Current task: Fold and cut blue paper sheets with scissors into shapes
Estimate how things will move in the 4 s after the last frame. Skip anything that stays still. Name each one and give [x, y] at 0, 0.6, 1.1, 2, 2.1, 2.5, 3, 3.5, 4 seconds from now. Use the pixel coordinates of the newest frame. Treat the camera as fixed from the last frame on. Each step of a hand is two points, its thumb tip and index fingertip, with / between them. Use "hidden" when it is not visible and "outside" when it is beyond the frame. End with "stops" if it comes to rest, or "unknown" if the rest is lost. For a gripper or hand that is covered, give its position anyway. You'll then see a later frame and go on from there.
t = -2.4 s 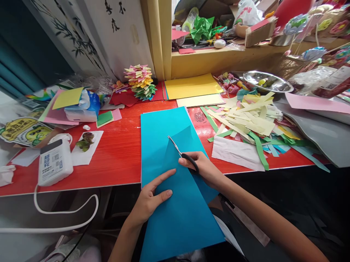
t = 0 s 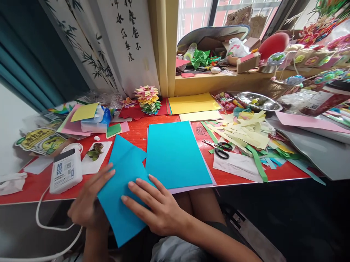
large folded blue paper sheet: [125, 149] [125, 149] [125, 149] [125, 149] [125, 149] [125, 149] [125, 164] stops
blue rectangular paper strip: [125, 198] [127, 163] [127, 163] [127, 163] [127, 163] [130, 158] [133, 160] [196, 183] [189, 155]
right hand: [139, 211]/[122, 197] [143, 237]/[139, 228] [213, 199]/[204, 202] [219, 197]/[211, 200] [219, 198]/[211, 201] [207, 200]/[199, 204] [180, 209]/[172, 217] [200, 181]/[193, 184] [195, 157]/[198, 157]

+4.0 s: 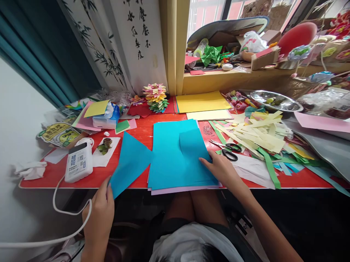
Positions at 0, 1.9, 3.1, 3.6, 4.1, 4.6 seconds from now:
large folded blue paper sheet: [130, 162] [193, 187] [195, 190] [199, 186] [198, 187] [190, 153]
left hand: [113, 189]/[111, 176] [164, 166]/[158, 173] [175, 157]/[172, 147] [175, 159]/[174, 157] [172, 156]/[170, 158] [174, 120]/[173, 122]
right hand: [201, 157]/[204, 157] [219, 162]/[215, 162] [198, 166]/[191, 161] [202, 157]/[203, 167] [201, 155]/[199, 162] [191, 121]/[191, 127]

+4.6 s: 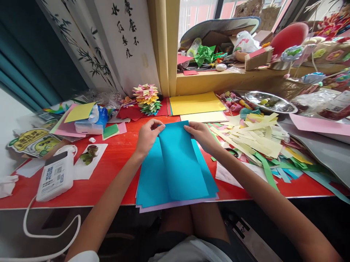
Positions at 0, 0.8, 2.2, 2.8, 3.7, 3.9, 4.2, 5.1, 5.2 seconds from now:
large folded blue paper sheet: [183, 162] [188, 169] [187, 166] [187, 165] [188, 167] [190, 169] [190, 173] [186, 139] [188, 136]
left hand: [165, 126]/[164, 127] [167, 132]/[167, 131] [167, 131]/[164, 129] [165, 132]/[166, 132] [164, 130]/[163, 131] [163, 129]/[163, 131] [162, 129]/[162, 132] [172, 137]/[170, 140] [173, 137]/[171, 140]
right hand: [183, 127]/[184, 133] [186, 128]/[193, 137] [190, 126]/[197, 137] [191, 125]/[196, 136] [184, 123]/[182, 120] [166, 126]/[164, 128] [160, 126]/[161, 129] [183, 98]/[185, 100] [187, 95]/[190, 98]

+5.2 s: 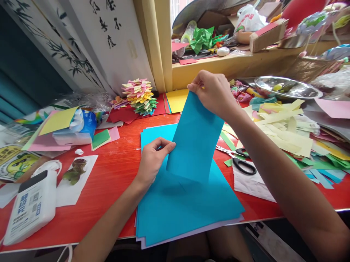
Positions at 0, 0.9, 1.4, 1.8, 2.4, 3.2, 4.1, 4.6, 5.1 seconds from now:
large folded blue paper sheet: [195, 140] [166, 105] [177, 156] [184, 173] [188, 175] [186, 190] [189, 194] stops
left hand: [176, 143]/[173, 147] [152, 126]/[166, 135] [171, 139]/[169, 133] [165, 134]/[164, 126] [163, 135]/[166, 128] [172, 140]/[173, 137] [176, 146]/[180, 134] stops
right hand: [190, 86]/[192, 90] [177, 115]/[174, 123] [193, 121]/[188, 131] [187, 137]/[192, 144] [193, 131]/[194, 141] [184, 144]/[176, 145] [187, 139]/[182, 144] [185, 141]/[192, 150] [186, 141]/[194, 151]

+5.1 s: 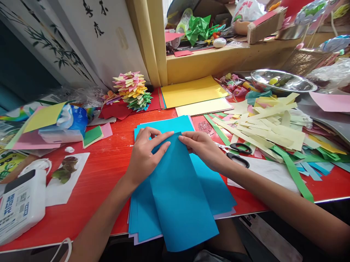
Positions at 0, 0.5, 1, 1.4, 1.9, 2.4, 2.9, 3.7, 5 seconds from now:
large folded blue paper sheet: [180, 192] [182, 190] [189, 180] [190, 177] [189, 178] [191, 174] [191, 174] [194, 169] [183, 159]
left hand: [168, 142]/[173, 130] [164, 138]/[168, 132] [158, 134]/[157, 141] [163, 135]/[161, 137] [159, 134]/[157, 127] [164, 136]/[161, 133] [163, 136]/[159, 136] [172, 142]/[165, 146] [172, 143]/[163, 148]
right hand: [177, 137]/[186, 146] [180, 134]/[187, 143] [186, 127]/[192, 136] [188, 126]/[193, 135] [187, 127]/[190, 136] [191, 124]/[196, 134] [191, 123]/[198, 132] [196, 119]/[202, 131] [197, 118]/[199, 125]

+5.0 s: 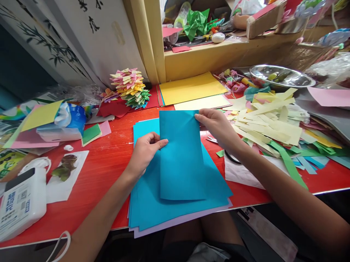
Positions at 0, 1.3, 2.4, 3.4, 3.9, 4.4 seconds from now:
large folded blue paper sheet: [182, 155] [184, 114] [176, 129] [181, 159] [179, 160] [175, 160]
left hand: [170, 140]/[161, 145] [164, 136]/[161, 141] [169, 141]/[169, 146] [155, 133]/[153, 137] [151, 131]/[150, 136] [152, 130]/[152, 139]
right hand: [195, 115]/[196, 122] [173, 67]/[176, 75] [166, 151]/[171, 155] [155, 211]/[163, 210] [160, 219]/[166, 214] [154, 223]/[164, 218]

